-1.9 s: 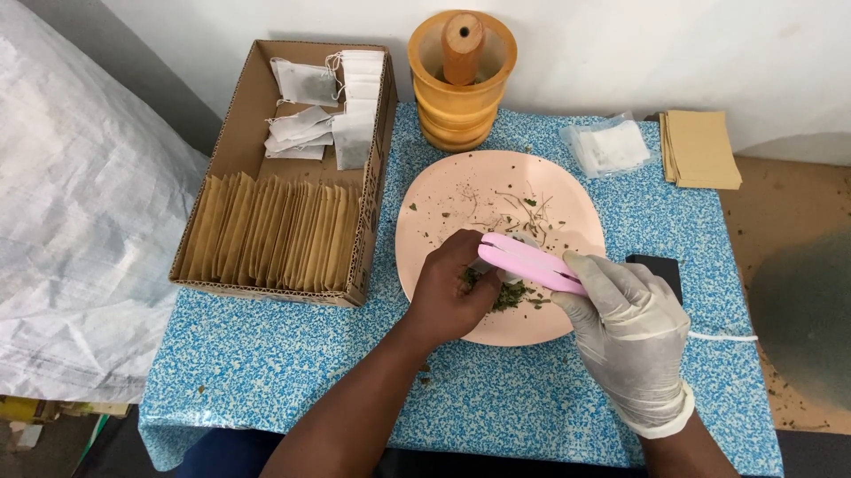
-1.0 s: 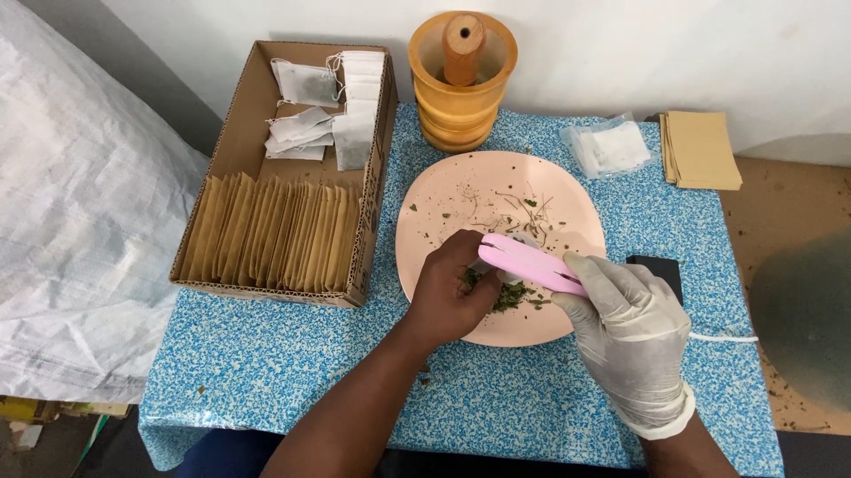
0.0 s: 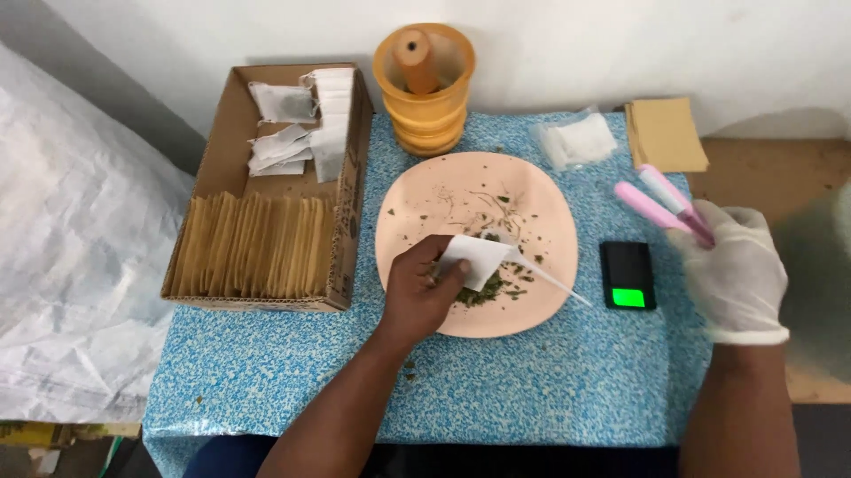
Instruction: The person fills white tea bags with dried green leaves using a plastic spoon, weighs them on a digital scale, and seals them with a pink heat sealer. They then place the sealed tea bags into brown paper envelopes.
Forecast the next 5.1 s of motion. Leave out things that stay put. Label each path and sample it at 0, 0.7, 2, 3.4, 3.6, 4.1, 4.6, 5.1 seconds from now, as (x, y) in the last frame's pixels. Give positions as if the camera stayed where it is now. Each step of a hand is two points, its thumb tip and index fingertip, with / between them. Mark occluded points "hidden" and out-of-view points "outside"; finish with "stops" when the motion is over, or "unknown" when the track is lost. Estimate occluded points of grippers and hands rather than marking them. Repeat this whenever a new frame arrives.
filled white tea bag: (473, 260) (425, 323) (427, 341) stops
brown paper envelope: (669, 134) (669, 134) (671, 132) (549, 201) (510, 246) (484, 231) (476, 226) (466, 216)
left hand: (463, 264)/(467, 244) (414, 321)/(416, 315) (463, 251)/(460, 221) (464, 229)/(460, 198) (483, 237)/(487, 206) (449, 220)/(453, 207) (476, 241)/(459, 197) (469, 232)/(457, 197)
right hand: (672, 229)/(696, 207) (667, 232)/(688, 216) (680, 142)/(705, 139) (591, 209)/(611, 168) (529, 240)/(536, 194) (520, 246)/(530, 197) (510, 236)/(512, 186) (470, 240)/(487, 199)

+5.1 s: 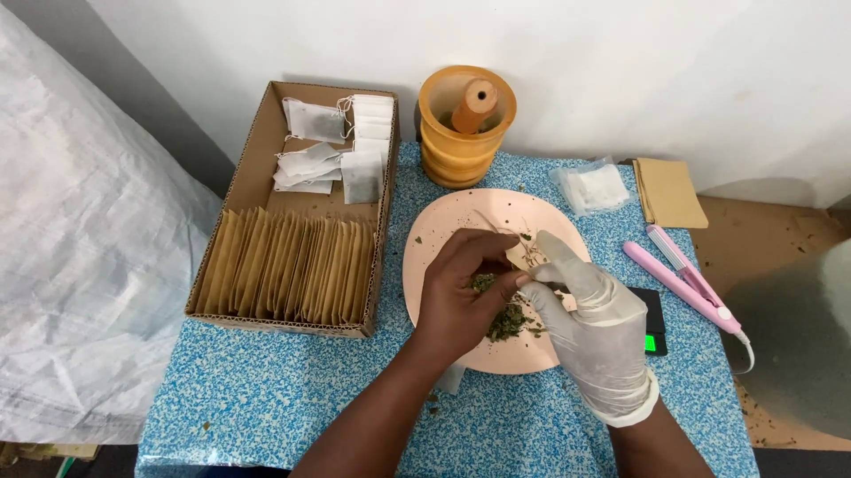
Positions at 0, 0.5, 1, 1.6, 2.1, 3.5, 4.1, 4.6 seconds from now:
brown paper envelope: (521, 258) (530, 243) (523, 241) (519, 263) (522, 264) (543, 262) (530, 268) (541, 283)
left hand: (524, 273)/(514, 238) (519, 276)/(516, 244) (512, 278)/(519, 255) (502, 257)/(513, 248) (501, 262)/(505, 258) (485, 257)/(497, 249) (480, 251)/(488, 236) (440, 221)/(462, 213)
right hand: (519, 280)/(543, 243) (514, 291)/(552, 236) (529, 276)/(542, 258) (536, 273)/(533, 276) (524, 282)/(528, 265) (521, 301)/(545, 230) (533, 291)/(559, 224) (567, 288)/(570, 262)

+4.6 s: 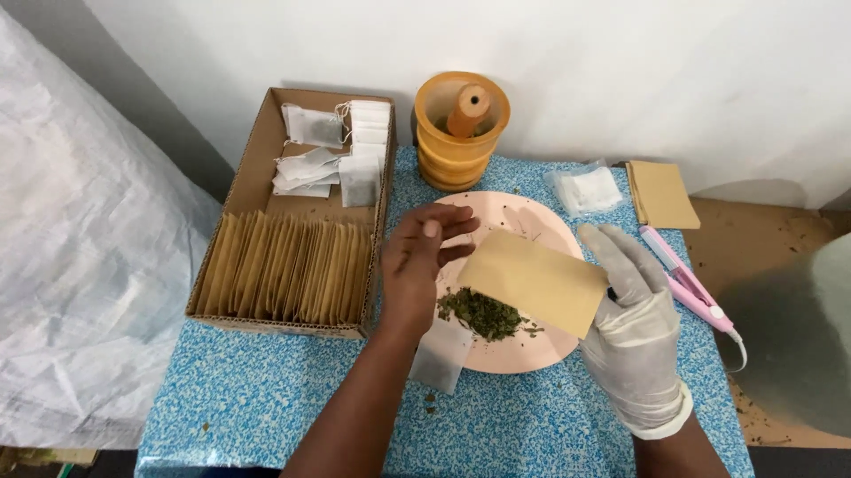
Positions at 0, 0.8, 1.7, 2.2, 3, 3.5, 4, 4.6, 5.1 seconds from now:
brown paper envelope: (533, 281) (538, 310) (539, 344) (560, 366) (533, 365) (517, 362) (508, 376) (413, 386) (401, 386)
left hand: (434, 222)/(456, 214) (534, 359)/(549, 249) (516, 388)/(565, 299) (544, 411)/(592, 330) (493, 377)/(542, 312) (440, 374)/(501, 296) (484, 416)/(537, 331) (404, 419)/(436, 329) (403, 415)/(421, 334)
right hand: (559, 287)/(560, 261) (574, 282)/(563, 296) (575, 360)/(578, 371) (604, 372)/(616, 394) (560, 387)/(548, 360) (552, 393)/(508, 352) (553, 386)/(559, 396) (513, 343)/(488, 318) (460, 340)/(454, 315)

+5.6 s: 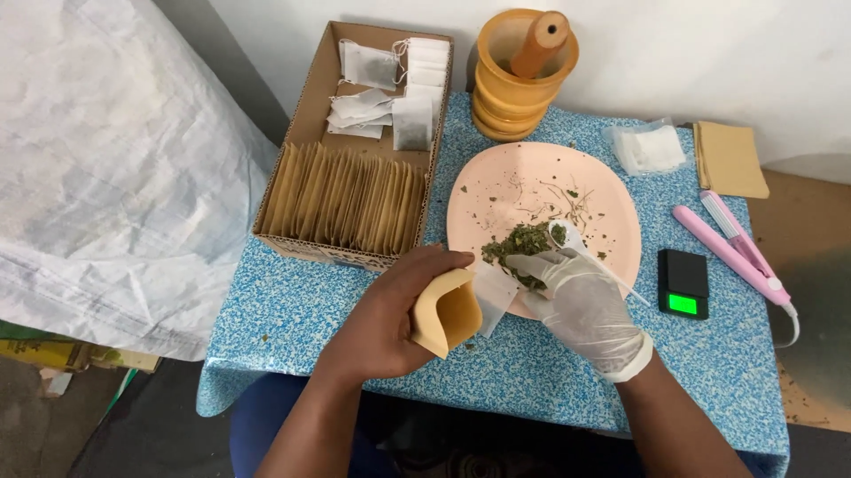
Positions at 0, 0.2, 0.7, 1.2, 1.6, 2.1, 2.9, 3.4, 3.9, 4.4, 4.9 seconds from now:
filled white tea bag: (493, 295) (493, 295) (493, 285) (493, 286) (490, 288) (482, 276) (488, 289) (488, 294) (487, 294) (490, 283) (495, 294)
right hand: (517, 281)/(514, 269) (507, 285)/(516, 283) (518, 284)/(503, 244) (522, 277)/(514, 248) (515, 286)/(494, 257) (503, 300)/(467, 288) (494, 283)/(498, 268) (488, 285)/(494, 275) (494, 292)/(497, 287) (511, 282)/(512, 274) (522, 305)/(515, 291)

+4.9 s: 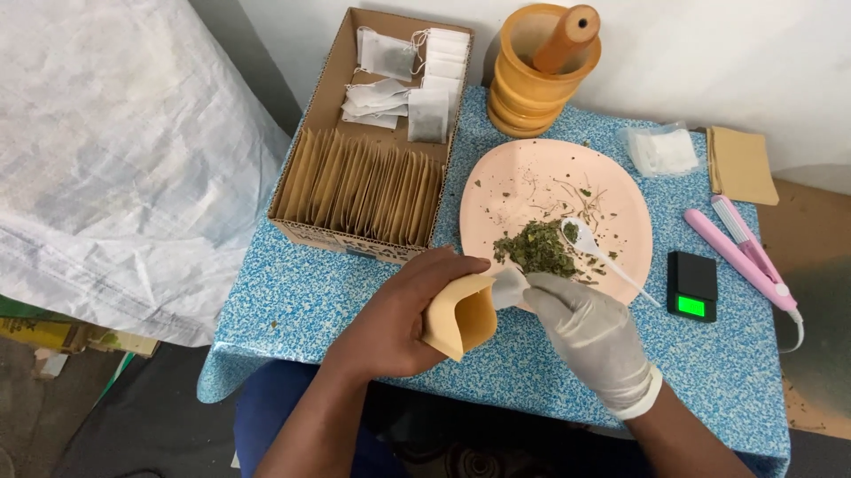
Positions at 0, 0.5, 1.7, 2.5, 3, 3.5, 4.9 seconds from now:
filled white tea bag: (509, 288) (516, 296) (519, 296) (550, 304) (559, 296) (597, 295) (565, 302)
brown paper envelope: (459, 315) (462, 317) (467, 322) (476, 326) (504, 313) (506, 293) (515, 296)
left hand: (462, 336)/(482, 266) (465, 336)/(488, 271) (473, 342)/(494, 275) (478, 347)/(500, 280) (496, 338)/(513, 265) (507, 317)/(507, 249) (508, 323)/(511, 250)
right hand: (536, 300)/(529, 286) (552, 330)/(539, 321) (544, 320)/(538, 303) (575, 310)/(582, 291) (589, 293)/(587, 276) (636, 290)/(640, 267) (589, 294)/(584, 268)

